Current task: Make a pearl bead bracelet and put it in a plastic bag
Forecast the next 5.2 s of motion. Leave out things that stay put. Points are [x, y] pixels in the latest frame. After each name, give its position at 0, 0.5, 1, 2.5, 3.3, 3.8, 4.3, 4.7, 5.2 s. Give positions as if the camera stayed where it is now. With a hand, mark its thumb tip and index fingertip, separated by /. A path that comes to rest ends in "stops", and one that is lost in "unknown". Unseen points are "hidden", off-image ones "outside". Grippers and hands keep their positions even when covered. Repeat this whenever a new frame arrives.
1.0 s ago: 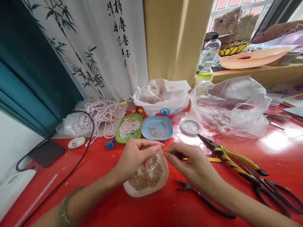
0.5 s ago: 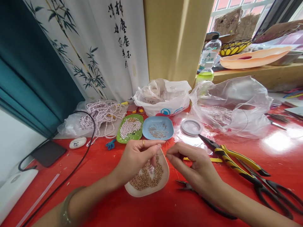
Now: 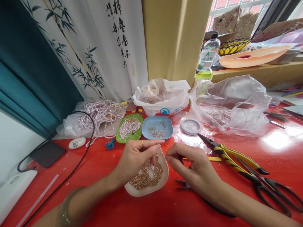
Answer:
pearl bead bracelet strand: [152, 168] [152, 169] [153, 169] [150, 171] [156, 156] [158, 144] [166, 166] [168, 164] [169, 149]
left hand: [159, 146]/[164, 141] [159, 146]/[164, 142] [160, 148]/[165, 141] [154, 144]/[152, 145] [151, 138]/[149, 137] [154, 145]/[154, 144] [152, 145]/[153, 143] [151, 144]/[153, 145] [150, 150]/[152, 154]
right hand: [171, 157]/[170, 166] [171, 156]/[171, 166] [167, 153]/[166, 161] [150, 136]/[139, 132] [155, 137]/[158, 146] [162, 143]/[159, 147] [156, 145]/[154, 149] [163, 133]/[160, 136] [169, 123]/[167, 124]

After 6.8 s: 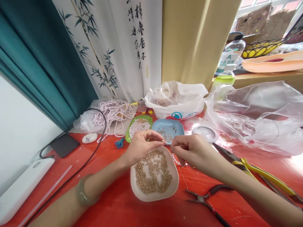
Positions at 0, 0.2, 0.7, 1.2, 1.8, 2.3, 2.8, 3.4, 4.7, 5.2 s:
pearl bead bracelet strand: [180, 163] [179, 163] [179, 162] [179, 163] [177, 164] [176, 183] [166, 187] [181, 190] [147, 153] [154, 163]
left hand: [165, 143]/[163, 140] [165, 143]/[162, 140] [165, 143]/[163, 141] [166, 146]/[163, 137] [167, 144]/[164, 145] [179, 162]/[176, 162] [178, 168]/[174, 169] [183, 176]/[187, 164] [157, 134]/[157, 136] [162, 148]/[160, 150]
right hand: [178, 149]/[177, 159] [178, 148]/[178, 159] [178, 148]/[179, 158] [167, 146]/[169, 154] [167, 141]/[166, 140] [176, 134]/[183, 145] [190, 120]/[199, 129] [182, 125]/[184, 135] [181, 151]/[177, 157] [178, 135]/[171, 137]

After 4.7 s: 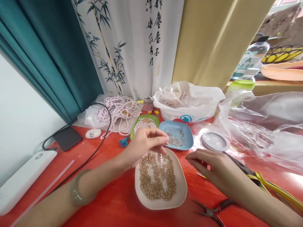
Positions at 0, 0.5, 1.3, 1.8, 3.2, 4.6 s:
pearl bead bracelet strand: [160, 161] [163, 170] [165, 169] stops
tiny metal clasp fitting: hidden hidden hidden hidden [175, 135] [170, 149]
left hand: [169, 139]/[168, 140] [170, 153]/[168, 155] [172, 158]/[171, 159] [171, 161]/[173, 162] [157, 131]/[158, 131] [170, 151]/[168, 147]
right hand: [192, 159]/[186, 164] [187, 140]/[179, 142] [169, 134]/[167, 130] [174, 132]/[172, 134] [178, 136]/[176, 137] [176, 152]/[176, 154]

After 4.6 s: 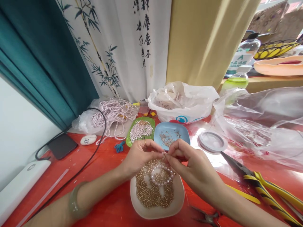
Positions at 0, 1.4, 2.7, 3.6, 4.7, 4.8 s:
left hand: [165, 156]/[162, 151] [165, 162]/[162, 157] [161, 154]/[161, 151] [163, 156]/[160, 153] [169, 162]/[169, 155] [175, 174]/[174, 168]
right hand: [170, 157]/[170, 159] [164, 161]/[173, 164] [169, 155]/[164, 158] [165, 158]/[164, 156] [174, 156]/[169, 160] [177, 153]/[174, 157]

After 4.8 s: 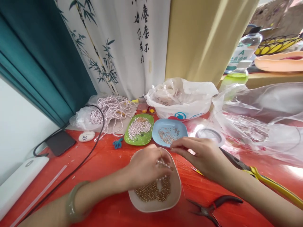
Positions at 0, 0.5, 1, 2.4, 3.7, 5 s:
pearl bead bracelet strand: [164, 170] [164, 165] [157, 169] [141, 178] [141, 175] [159, 174]
left hand: [173, 169]/[171, 163] [166, 154]/[166, 154] [161, 152]/[164, 148] [167, 160]/[167, 164] [166, 158]/[165, 157] [175, 162]/[180, 169]
right hand: [175, 149]/[171, 153] [177, 149]/[178, 153] [174, 164]/[174, 168] [174, 157]/[176, 162] [167, 164]/[171, 164] [170, 158]/[166, 152]

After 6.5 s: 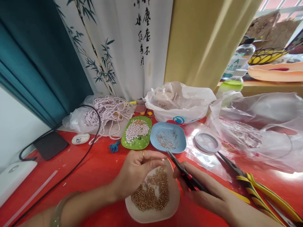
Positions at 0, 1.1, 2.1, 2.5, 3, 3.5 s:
small black and red pliers: [190, 180] [187, 177] [188, 179] [187, 179] [185, 176] [185, 176]
left hand: [163, 161]/[166, 158] [160, 162]/[165, 161] [161, 168]/[166, 168] [165, 157]/[167, 158] [165, 156]/[166, 157] [166, 159]/[167, 159]
right hand: [184, 187]/[173, 162] [186, 181]/[172, 183] [187, 181]/[175, 170] [182, 187]/[173, 186] [190, 190]/[174, 187] [189, 190]/[176, 189]

